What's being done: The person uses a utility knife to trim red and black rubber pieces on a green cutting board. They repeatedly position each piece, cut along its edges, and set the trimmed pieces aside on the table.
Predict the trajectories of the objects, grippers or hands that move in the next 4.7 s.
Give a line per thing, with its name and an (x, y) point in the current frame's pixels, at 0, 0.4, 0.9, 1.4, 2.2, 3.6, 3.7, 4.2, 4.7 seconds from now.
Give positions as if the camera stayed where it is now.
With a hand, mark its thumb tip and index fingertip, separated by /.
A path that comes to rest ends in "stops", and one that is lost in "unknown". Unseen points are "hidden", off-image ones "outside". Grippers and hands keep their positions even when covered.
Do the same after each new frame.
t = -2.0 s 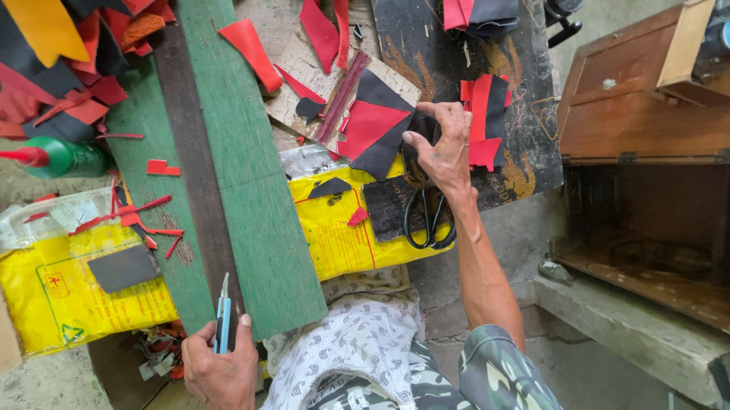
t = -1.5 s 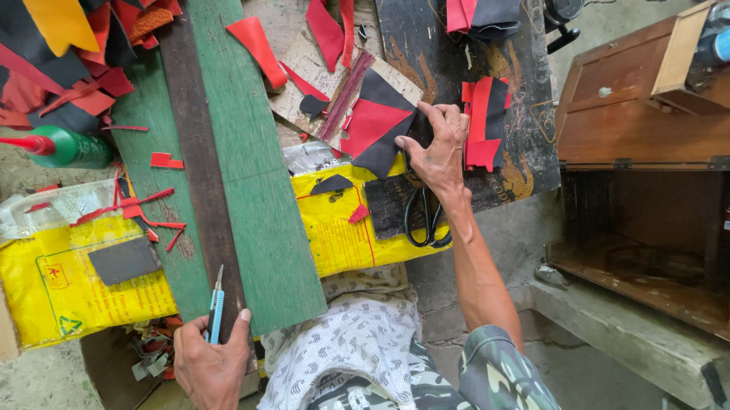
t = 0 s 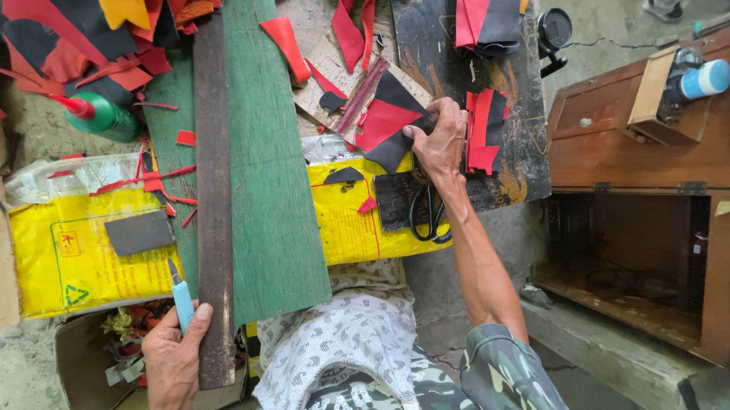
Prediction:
right hand: (407, 130)/(430, 112) (408, 126)/(428, 111) (386, 160)/(392, 143) (415, 127)/(413, 117) (428, 113)/(431, 113) (433, 111)/(433, 112) (432, 110)/(433, 112) (427, 112)/(431, 113) (415, 115)/(429, 115)

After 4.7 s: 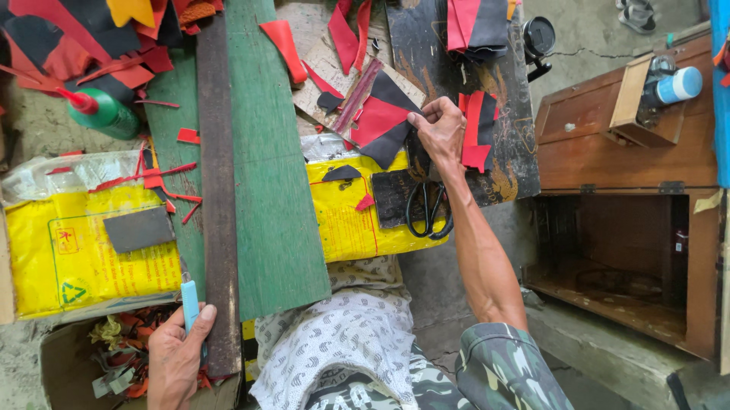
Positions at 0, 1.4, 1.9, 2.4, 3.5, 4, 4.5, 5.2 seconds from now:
light blue utility knife: (189, 300) (247, 300) stops
long dark metal ruler: (218, 182) (253, 174) stops
red and black patchwork rubber piece: (382, 118) (259, 149) (265, 147) (265, 147) (265, 154) stops
left hand: (207, 309)/(213, 306) (260, 295)/(255, 320) (262, 297)/(262, 314) (265, 296)/(265, 312) (265, 298)/(262, 322) (261, 297)/(258, 315) stops
right hand: (410, 115)/(424, 114) (280, 130)/(285, 120) (287, 131)/(285, 117) (287, 134)/(284, 121) (289, 142)/(249, 121) (290, 149)/(249, 123) stops

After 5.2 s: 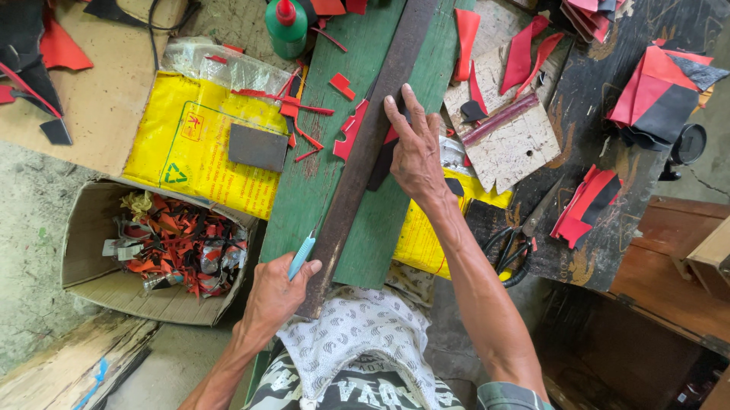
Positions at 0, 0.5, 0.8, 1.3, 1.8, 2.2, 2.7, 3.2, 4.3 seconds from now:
light blue utility knife: (301, 256) (297, 259) (283, 240) (291, 280) (289, 276) (289, 276) (290, 275) (293, 276) (296, 277)
left hand: (317, 262)/(301, 277) (306, 268)/(288, 285) (303, 248)/(293, 256) (306, 282)/(294, 299) (305, 277)/(299, 283) (306, 277)/(300, 283) (310, 276)/(303, 285) (310, 276)/(306, 286) (317, 279)/(314, 284)
right hand: (408, 143)/(389, 100) (360, 183)/(391, 98) (357, 181)/(389, 95) (420, 131)/(426, 119) (417, 137)/(427, 125) (421, 123)/(427, 121) (422, 120)/(430, 117) (400, 125)/(406, 97) (398, 124)/(397, 91)

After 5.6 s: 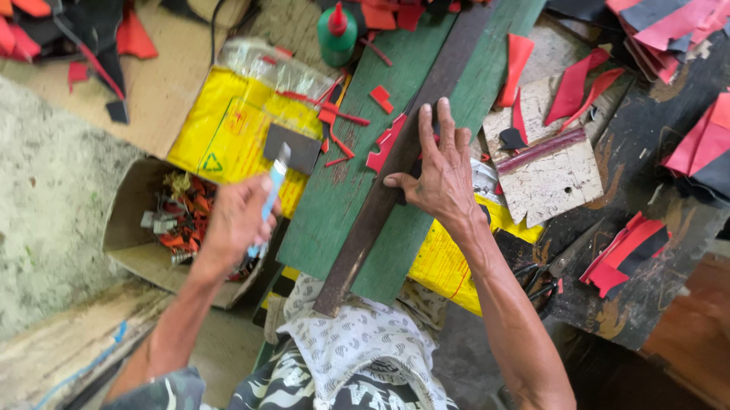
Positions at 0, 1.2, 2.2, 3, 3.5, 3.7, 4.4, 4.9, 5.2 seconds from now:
light blue utility knife: (274, 188) (410, 119) (427, 117) (409, 108) (409, 109) (409, 109) (403, 123) stops
long dark metal ruler: (401, 159) (413, 141) (387, 192) (405, 154) stops
left hand: (269, 180)/(279, 199) (409, 125)/(415, 108) (422, 128)/(428, 111) (409, 109)/(409, 100) (410, 108)/(407, 110) (408, 110)/(402, 120) (403, 125)/(398, 129) stops
right hand: (387, 188)/(428, 107) (392, 193)/(425, 106) (404, 185)/(420, 110) (391, 192)/(425, 106) (392, 189)/(424, 105) (392, 189)/(424, 105) (394, 190)/(424, 105) (397, 189)/(424, 104) (401, 188)/(424, 105)

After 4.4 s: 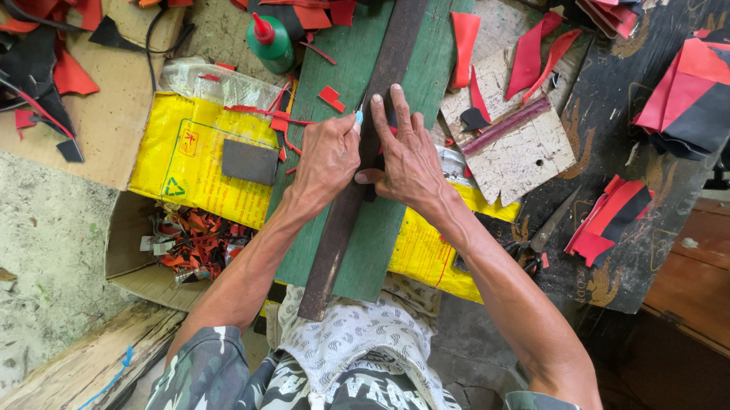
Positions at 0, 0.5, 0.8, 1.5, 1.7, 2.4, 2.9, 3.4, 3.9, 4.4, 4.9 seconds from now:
light blue utility knife: (358, 118) (360, 118) (360, 117) (354, 137) (353, 137) (352, 142) (341, 178) (337, 196) (333, 208) (332, 211) (360, 127)
left hand: (358, 121)/(355, 126) (359, 123)/(357, 130) (359, 125)/(357, 128) (353, 149)/(352, 138) (354, 149)/(352, 142) (353, 152)/(351, 153) (342, 187)/(341, 172) (336, 210)/(335, 194) (330, 221)/(331, 206) (329, 226)/(329, 212) (357, 132)/(359, 121)

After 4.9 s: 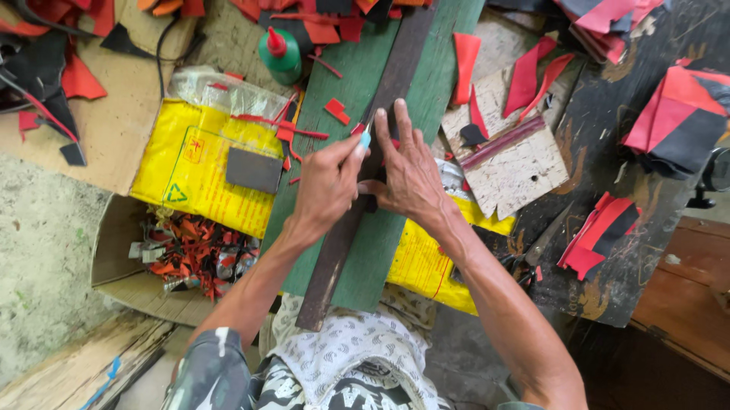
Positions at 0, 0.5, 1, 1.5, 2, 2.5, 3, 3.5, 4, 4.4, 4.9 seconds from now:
light blue utility knife: (364, 140) (365, 115) (366, 114) (362, 129) (362, 131) (358, 138) (357, 144) (358, 147) (357, 153) (353, 159) (346, 182)
left hand: (361, 145)/(363, 134) (364, 115)/(367, 125) (365, 116)/(360, 127) (363, 135)/(359, 143) (359, 144)/(354, 149) (354, 152)/(350, 154) (352, 163)/(348, 155) (354, 170)/(347, 160) (354, 174)/(348, 166) (351, 172)/(347, 171) (344, 197)/(342, 190)

